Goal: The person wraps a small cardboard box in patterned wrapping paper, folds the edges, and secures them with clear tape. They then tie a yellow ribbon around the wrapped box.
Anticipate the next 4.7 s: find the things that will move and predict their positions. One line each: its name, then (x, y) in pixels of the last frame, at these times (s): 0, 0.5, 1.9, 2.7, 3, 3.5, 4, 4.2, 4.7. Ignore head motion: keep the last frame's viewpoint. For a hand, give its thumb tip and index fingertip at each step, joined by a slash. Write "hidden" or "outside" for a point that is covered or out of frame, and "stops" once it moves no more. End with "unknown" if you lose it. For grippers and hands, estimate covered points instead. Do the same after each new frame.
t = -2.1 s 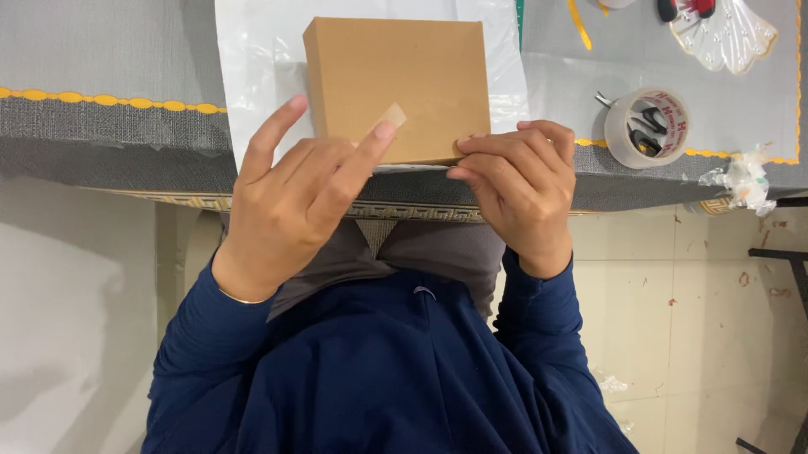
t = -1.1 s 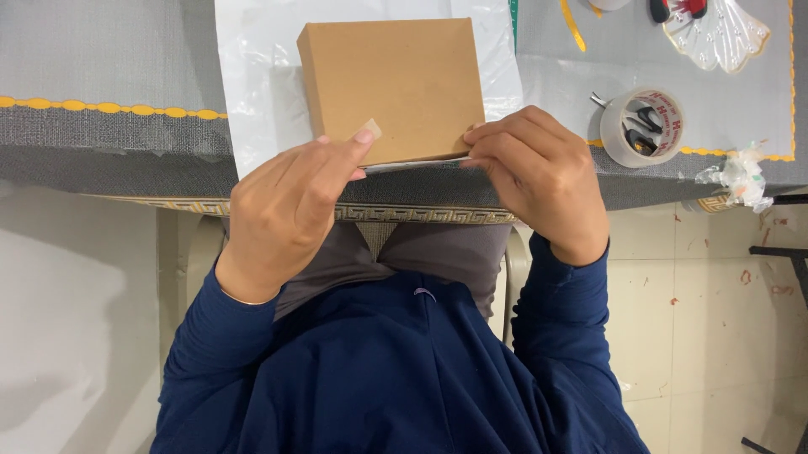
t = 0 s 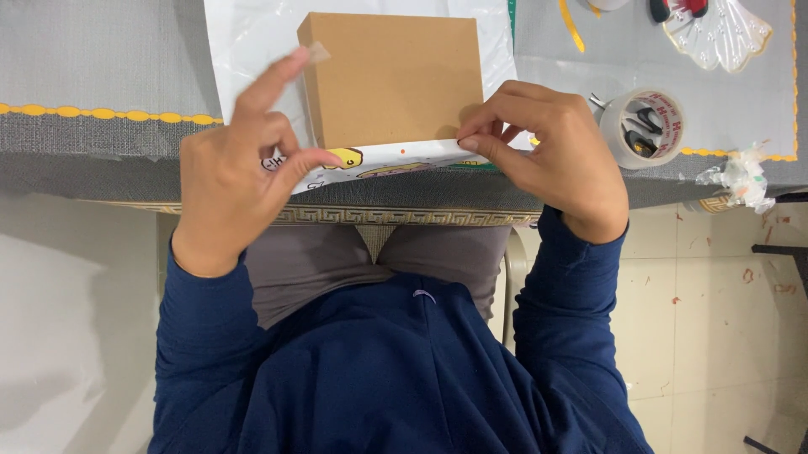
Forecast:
small brown cardboard box: (394, 81) (389, 67) (391, 72) (397, 69) (396, 68) (396, 72) (402, 85) (402, 89) (401, 114)
bear-patterned wrapping paper: (259, 44) (256, 76) (265, 71) (268, 71) (270, 70) (270, 70) (271, 75) (271, 74) (369, 27)
small piece of clear tape: (317, 53) (460, 73) (421, 101) (422, 126) (424, 126) (424, 121) (423, 146) hidden hidden
left hand: (340, 152)/(278, 162) (440, 135)/(450, 92) (398, 148)/(341, 119) (406, 134)/(374, 105) (407, 134)/(400, 104) (406, 136)/(405, 104) (412, 151)/(405, 120) (403, 153)/(409, 124) (403, 172)/(407, 145)
right hand: (466, 136)/(464, 138) (465, 127)/(455, 128) (445, 69)/(441, 89) (429, 130)/(427, 132) (428, 132)/(426, 130) (430, 126)/(431, 109) (456, 147)/(426, 151) (455, 148)/(415, 151) (447, 166)/(410, 168)

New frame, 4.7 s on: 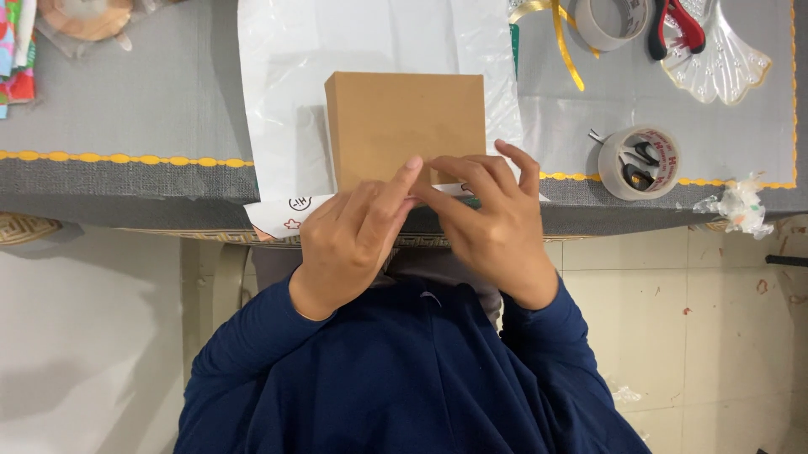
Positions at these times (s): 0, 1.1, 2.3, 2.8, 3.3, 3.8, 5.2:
small brown cardboard box: (407, 131) (399, 153) (408, 128) (412, 126) (408, 110) hidden hidden
bear-patterned wrapping paper: (376, 50) (391, 78) (390, 33) (377, 13) (368, 23) (404, 160) (416, 149)
left hand: (408, 188)/(412, 165) (287, 225)/(272, 228) (406, 182)/(413, 184) (404, 179)/(413, 178) (400, 175)/(418, 168) (378, 172)/(381, 149) (418, 202)/(439, 106)
right hand: (452, 183)/(415, 185) (520, 199)/(526, 178) unknown

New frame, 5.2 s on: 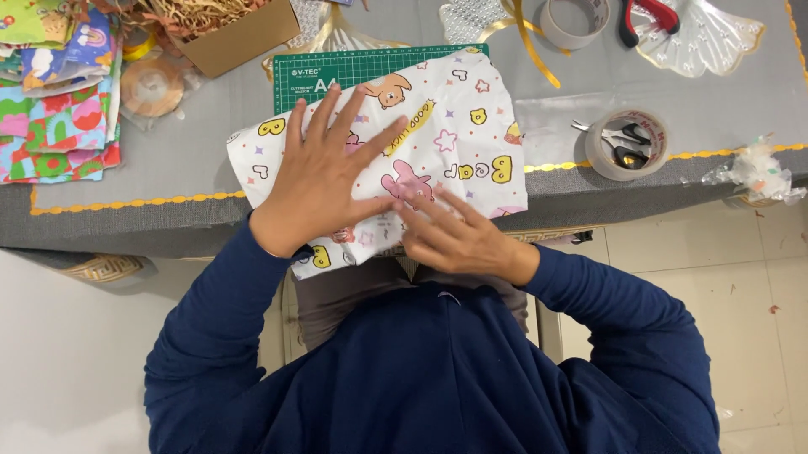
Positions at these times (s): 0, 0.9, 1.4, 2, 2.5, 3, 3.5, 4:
bear-patterned wrapping paper: (391, 158) (392, 143) (372, 145) (366, 161) (362, 152) (369, 143) (369, 128) (359, 113)
left hand: (403, 205)/(405, 118) (408, 203)/(425, 131) (391, 212)/(363, 119) (252, 172)/(195, 136) (351, 204)/(330, 163) (338, 97)/(329, 67) (332, 113)/(329, 68) (304, 126)/(323, 79)
right hand: (405, 242)/(413, 238) (476, 50)/(480, 48) (395, 197)/(377, 123) (397, 196)/(376, 127) (407, 195)/(371, 130) (397, 186)/(374, 142) (413, 135)/(472, 79) (423, 104)/(440, 104)

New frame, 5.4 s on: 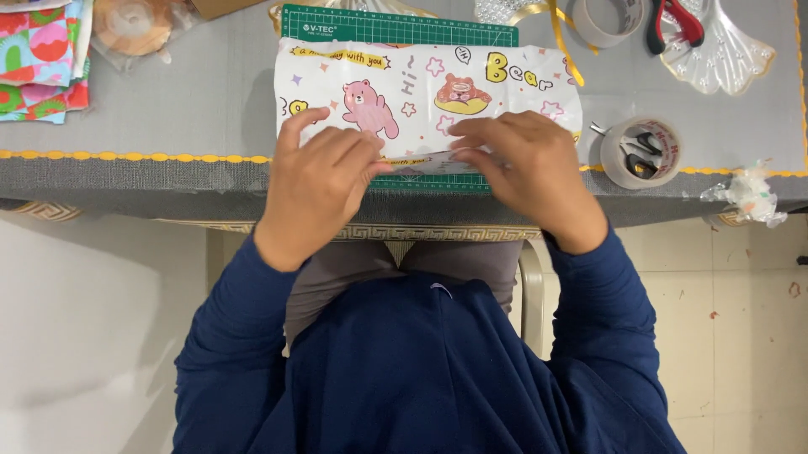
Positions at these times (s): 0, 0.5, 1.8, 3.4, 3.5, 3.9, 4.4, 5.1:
bear-patterned wrapping paper: (423, 103) (429, 105) (452, 101) (479, 120) (475, 118) (475, 132) (497, 145) (497, 145)
thick clear tape roll: (640, 153) (640, 153) (640, 153) (640, 153) (640, 153) (640, 153) (666, 157) (490, 242)
thin clear tape roll: (609, 16) (609, 16) hidden hidden hidden (555, 139) (594, 153) (594, 153)
left hand: (390, 161)/(378, 156) (397, 153)/(361, 152) (448, 185)/(462, 155) (458, 163)/(460, 135) (452, 158)/(458, 136) (446, 162)/(445, 135) (456, 246)/(465, 233) (524, 316)/(524, 275)
right hand: (458, 148)/(455, 135) (475, 147)/(491, 137) (484, 145)/(509, 137) unknown

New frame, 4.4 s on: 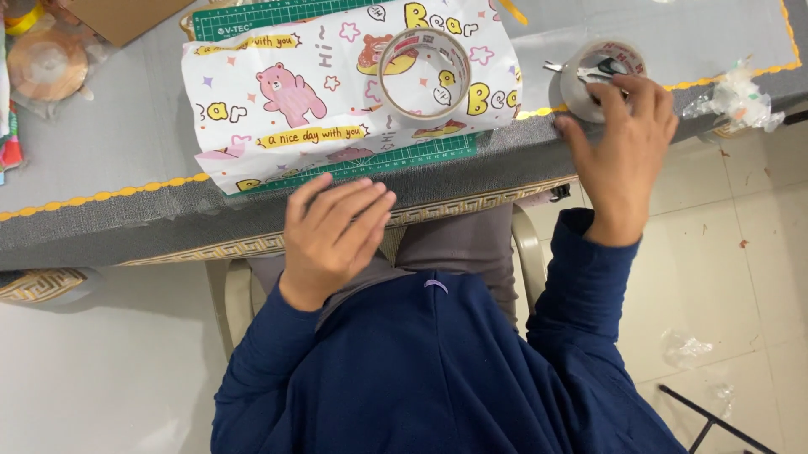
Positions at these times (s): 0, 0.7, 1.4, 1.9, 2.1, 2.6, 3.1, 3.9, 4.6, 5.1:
thick clear tape roll: (602, 78) (434, 201) (396, 200) (414, 212) (422, 217) (428, 220) (430, 210) (430, 202) (427, 202) (440, 211)
small black-handled scissors: (591, 72) (591, 72) (591, 72) (591, 72) (591, 72) (591, 72) (585, 57) (498, 162) (503, 168) (511, 171)
left hand: (386, 209)/(392, 194) (457, 259)/(451, 220) (432, 240)/(422, 229) (441, 257)/(427, 222) (447, 252)/(434, 196) (449, 253)/(436, 202) (446, 235)/(431, 170) (462, 239)/(428, 161) (459, 242)/(432, 166) (456, 247)/(451, 178)
right hand: (566, 112)/(593, 88) (439, 235)/(447, 235) (445, 223)/(452, 205) (467, 207)/(462, 219) (461, 203)/(455, 214) (543, 147)/(561, 118) (609, 76)/(611, 57) (465, 194)/(491, 148) (462, 186)/(493, 158) (467, 184)/(501, 161)

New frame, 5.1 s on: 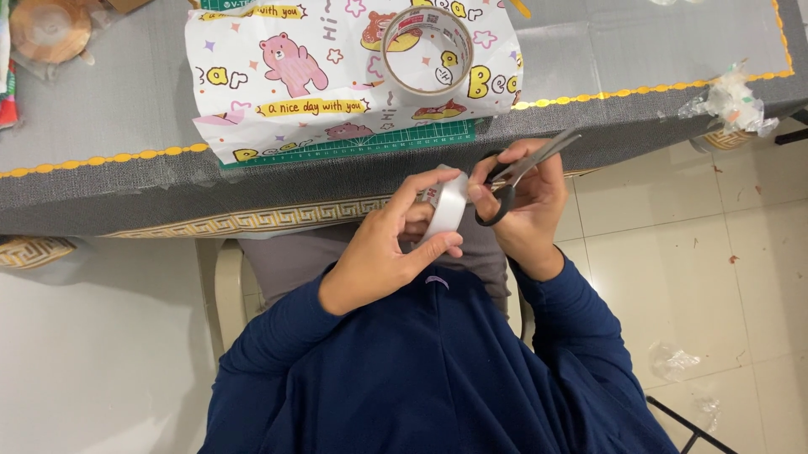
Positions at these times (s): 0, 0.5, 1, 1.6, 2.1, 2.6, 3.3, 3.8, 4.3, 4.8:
bear-patterned wrapping paper: (355, 71) (355, 71) (355, 71) (355, 71) (355, 71) (355, 71) (355, 71) (355, 71) (355, 71) (337, 90)
thick clear tape roll: (443, 209) (436, 207) (439, 207) (439, 213) (439, 213) (478, 197) (538, 147) (615, 56) (601, 53) (601, 53)
thin clear tape roll: (428, 52) (428, 52) (428, 52) (428, 52) (428, 52) (428, 52) (428, 52) (428, 52) (428, 52) (428, 75)
small black-handled scissors: (515, 172) (517, 201) (498, 200) (497, 198) (497, 195) (533, 179) (603, 63) (620, 83) stops
small piece of clear tape: hidden hidden hidden hidden (453, 179) (497, 151) (550, 71) (501, 91) (461, 99) (419, 79)
left hand: (459, 240)/(458, 174) (448, 231)/(443, 166) (450, 236)/(448, 173) (453, 240)/(450, 176) (450, 239)/(447, 174) (488, 228)/(494, 151) (530, 149)/(545, 62) (436, 170)/(495, 85) (383, 166)/(451, 91) (357, 182)/(369, 155)
right hand: (472, 182)/(506, 161) (493, 227)/(506, 181) (488, 233)/(496, 194) (506, 221)/(491, 190) (518, 209)/(492, 183) (530, 204)/(535, 151) (596, 88)/(597, 60) (650, 41)/(660, 26) (473, 97)/(476, 71) (415, 79)/(419, 80)

